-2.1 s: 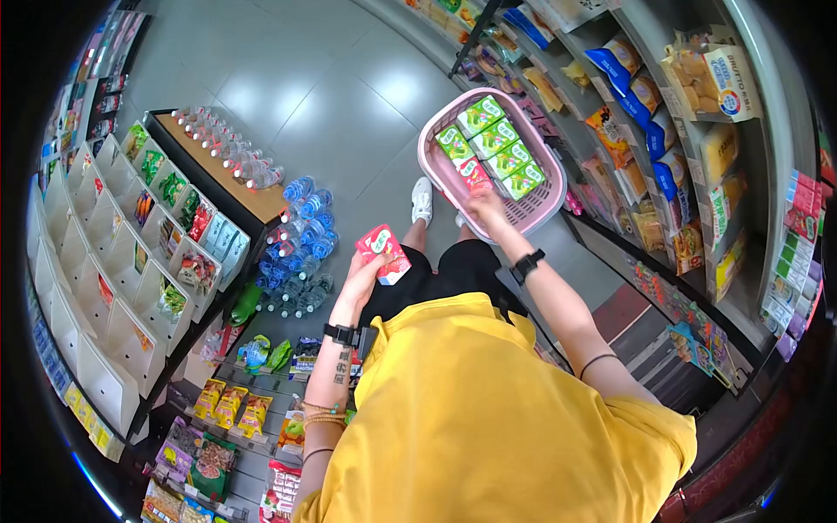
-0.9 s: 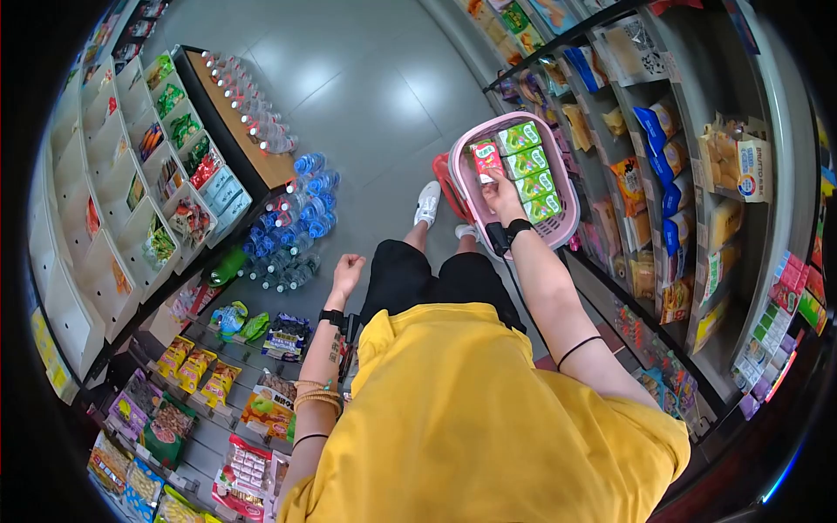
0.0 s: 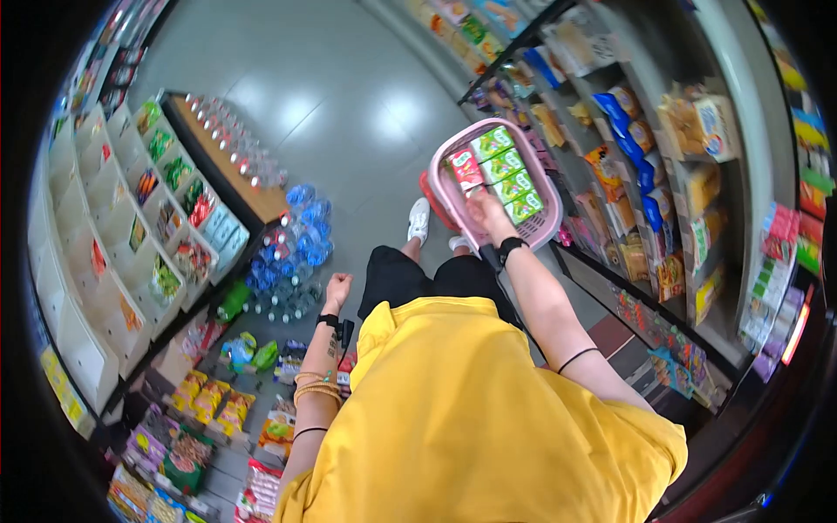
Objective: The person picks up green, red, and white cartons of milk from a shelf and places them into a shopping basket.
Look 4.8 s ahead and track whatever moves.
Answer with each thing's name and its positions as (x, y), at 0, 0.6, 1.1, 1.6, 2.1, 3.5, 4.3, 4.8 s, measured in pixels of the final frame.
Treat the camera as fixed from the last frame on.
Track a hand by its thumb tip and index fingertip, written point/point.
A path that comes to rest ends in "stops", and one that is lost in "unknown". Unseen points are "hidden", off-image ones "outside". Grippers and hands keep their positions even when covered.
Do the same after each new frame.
red milk carton: hidden (785, 259) (785, 259) (774, 245) (776, 251) (589, 340) (535, 254) (496, 230)
red milk carton: hidden (792, 245) (792, 245) (784, 236) (787, 244) (562, 327) (490, 258) (351, 297)
left hand: (350, 275)/(345, 277) (398, 194)/(394, 196) (401, 224)/(397, 224) (396, 236)/(395, 239) (381, 192)/(382, 189) (568, 327)/(569, 306) (507, 268)/(503, 241) (361, 292)/(359, 291)
right hand: (474, 194)/(473, 194) (707, 302)/(711, 293) (781, 276)/(811, 257) (774, 247)/(800, 232) (780, 256)/(802, 238) (581, 363)/(591, 321) (533, 284)/(550, 225) (492, 250)/(502, 227)

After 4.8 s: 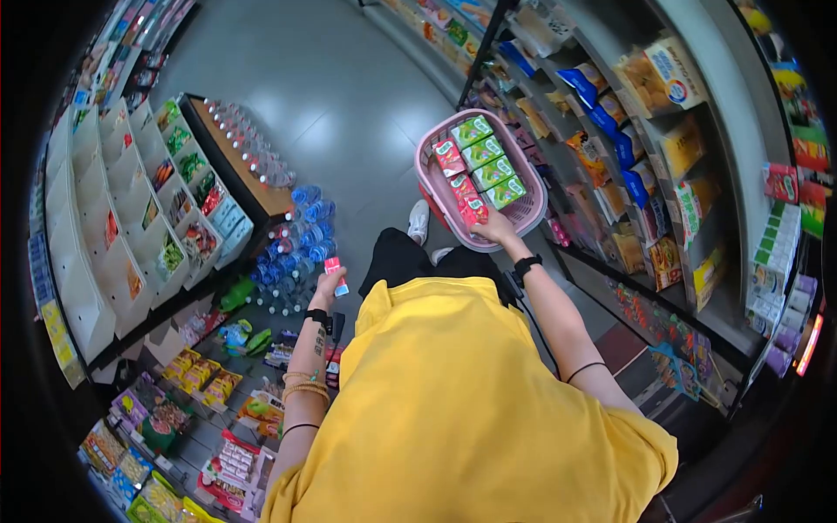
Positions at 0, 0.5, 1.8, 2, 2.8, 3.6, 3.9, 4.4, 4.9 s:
red milk carton: (475, 212) (462, 190) (456, 181) (454, 180) (463, 192) stops
red milk carton: (335, 275) (342, 323) (332, 320) (332, 319) (340, 241) (448, 159) stops
left hand: (345, 271)/(344, 271) (349, 319)/(348, 322) (341, 317)/(342, 319) (340, 315)/(340, 316) (350, 244)/(340, 225) (331, 277)/(325, 280) (339, 298)/(335, 302) (341, 297)/(338, 300) (340, 289)/(337, 293)
right hand: (470, 230)/(483, 210) (454, 212)/(474, 188) (453, 197)/(458, 178) (444, 180)/(453, 165) (385, 245)/(379, 224) (452, 168)/(451, 172) (449, 163)/(447, 167) (451, 165)/(450, 170) (458, 172)/(455, 176)

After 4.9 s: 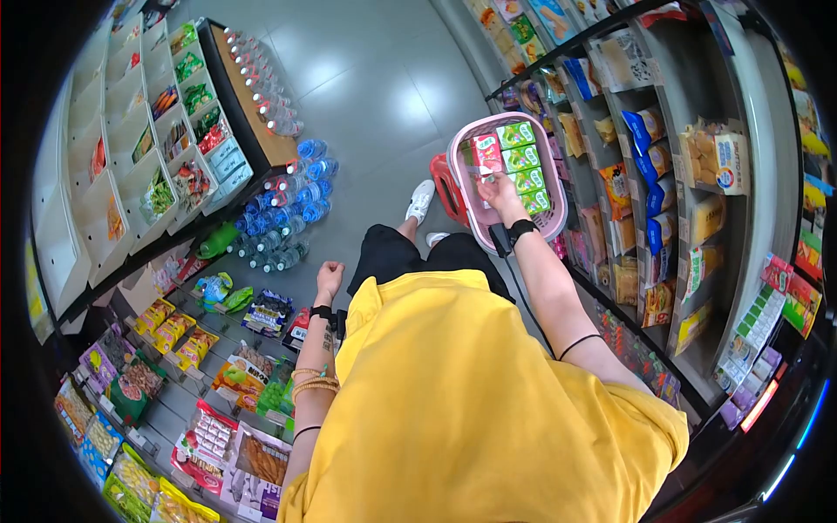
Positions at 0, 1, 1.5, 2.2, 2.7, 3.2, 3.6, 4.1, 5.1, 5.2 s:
red milk carton: (777, 272) (777, 272) (779, 274) (799, 274) (589, 256) (487, 204) (493, 194) stops
left hand: (343, 264)/(338, 266) (396, 194)/(389, 190) (352, 247)/(347, 247) (365, 244)/(362, 245) (365, 244)/(363, 244) (361, 299)/(360, 301) (362, 302)/(364, 303) (381, 314)/(382, 316) (374, 334)/(373, 334) (376, 331)/(374, 332)
right hand: (492, 172)/(487, 174) (769, 333)/(787, 319) (776, 293)/(795, 260) (800, 286)/(810, 277) (608, 249)/(593, 232) (495, 208)/(493, 206) (499, 197)/(499, 194) (501, 199)/(501, 197) (496, 205)/(493, 205) (502, 218)/(496, 217)

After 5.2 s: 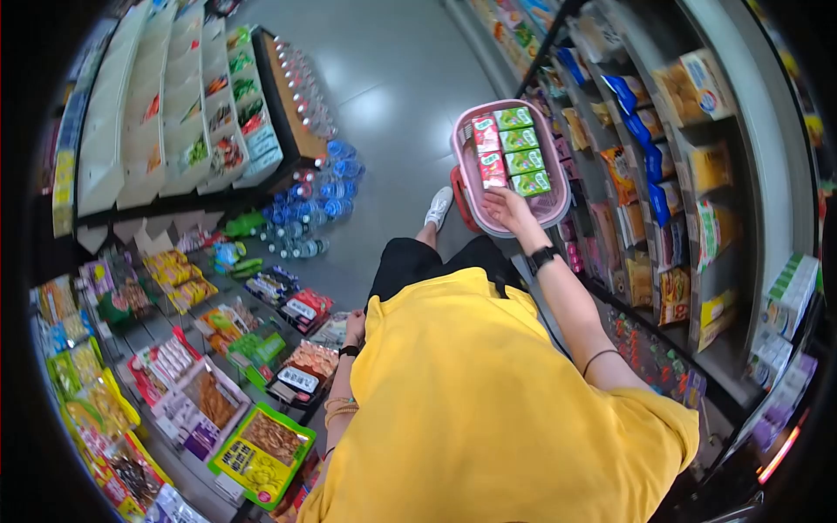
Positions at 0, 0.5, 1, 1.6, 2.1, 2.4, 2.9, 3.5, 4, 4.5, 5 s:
white milk carton: hidden hidden hidden (783, 319) (783, 319) (783, 319) (795, 311) (809, 343) (556, 195) (501, 192) (482, 180)
white milk carton: hidden hidden hidden hidden (808, 321) (808, 321) (810, 304) hidden (549, 172) (485, 170) (447, 168)
left hand: (367, 309)/(366, 312) (380, 232)/(376, 232) (397, 206)/(393, 205) (401, 193)/(398, 196) (416, 176)/(412, 177) (409, 174)/(407, 175) (400, 185)/(397, 187) (414, 153)/(414, 152) (506, 150)/(532, 168) (481, 169)/(499, 180) (449, 158)/(484, 174)
right hand: (495, 188)/(490, 189) (705, 472)/(704, 463) outside outside (756, 369)/(788, 377) (800, 309)/(817, 342) (799, 297)/(806, 323) unknown

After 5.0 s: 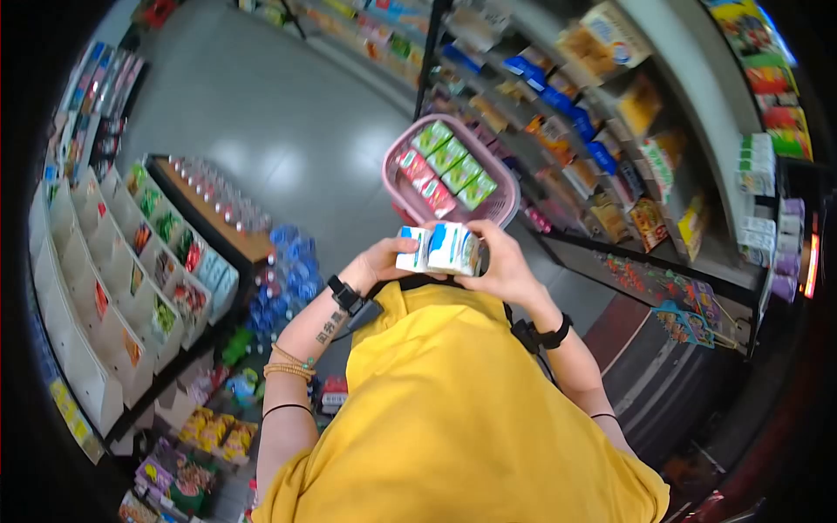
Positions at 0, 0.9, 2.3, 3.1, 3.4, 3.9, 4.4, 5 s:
white milk carton: (452, 248) (450, 227) (437, 135) stops
white milk carton: (413, 248) (348, 299) (350, 311) (345, 321) (347, 322) (354, 283) (439, 217) (448, 155)
left hand: (412, 243)/(446, 233) (331, 290)/(353, 280) (329, 312)/(346, 294) (326, 324)/(341, 305) (325, 324)/(342, 304) (335, 283)/(355, 267) (403, 203)/(419, 217) (338, 318)/(337, 324)
right hand: (460, 276)/(469, 228) (447, 232)/(459, 221) (420, 140)/(453, 120) (418, 135)/(462, 129) (416, 136)/(456, 129) (407, 202)/(400, 185) (442, 213)/(438, 202) (451, 151)/(455, 156)

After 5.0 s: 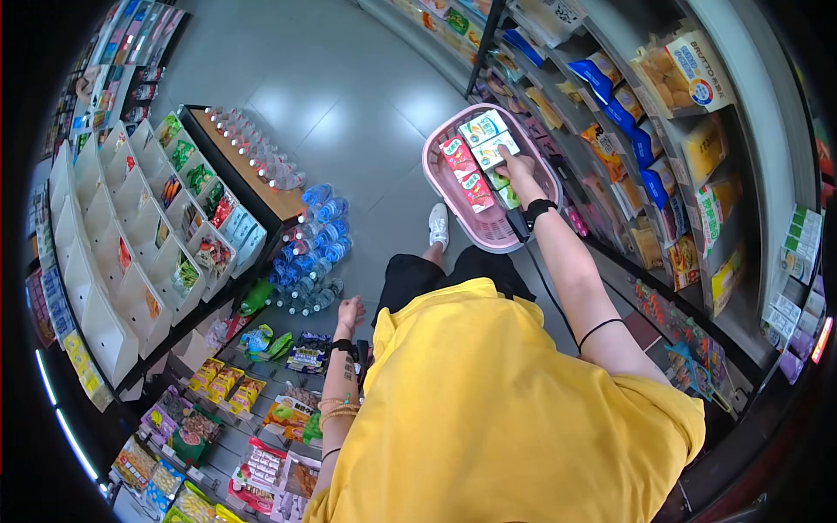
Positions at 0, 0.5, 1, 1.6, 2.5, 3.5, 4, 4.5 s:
white milk carton: hidden hidden (820, 320) (805, 264) (799, 354) (523, 194) (509, 172) (509, 172)
white milk carton: hidden hidden hidden (816, 253) hidden (416, 241) (377, 273) (400, 257)
left hand: (359, 295)/(357, 299) (360, 280)/(361, 282) (388, 228)/(385, 232) (401, 220)/(399, 222) (467, 219)/(467, 207) (417, 256)/(417, 236) (381, 287)/(380, 271) (404, 274)/(405, 254)
right hand: (499, 147)/(502, 152) (504, 152)/(514, 156) (744, 282)/(748, 276) (788, 273)/(818, 252) (779, 340)/(813, 337) (525, 193)/(538, 190) (510, 170)/(520, 169) (507, 182)/(525, 175)

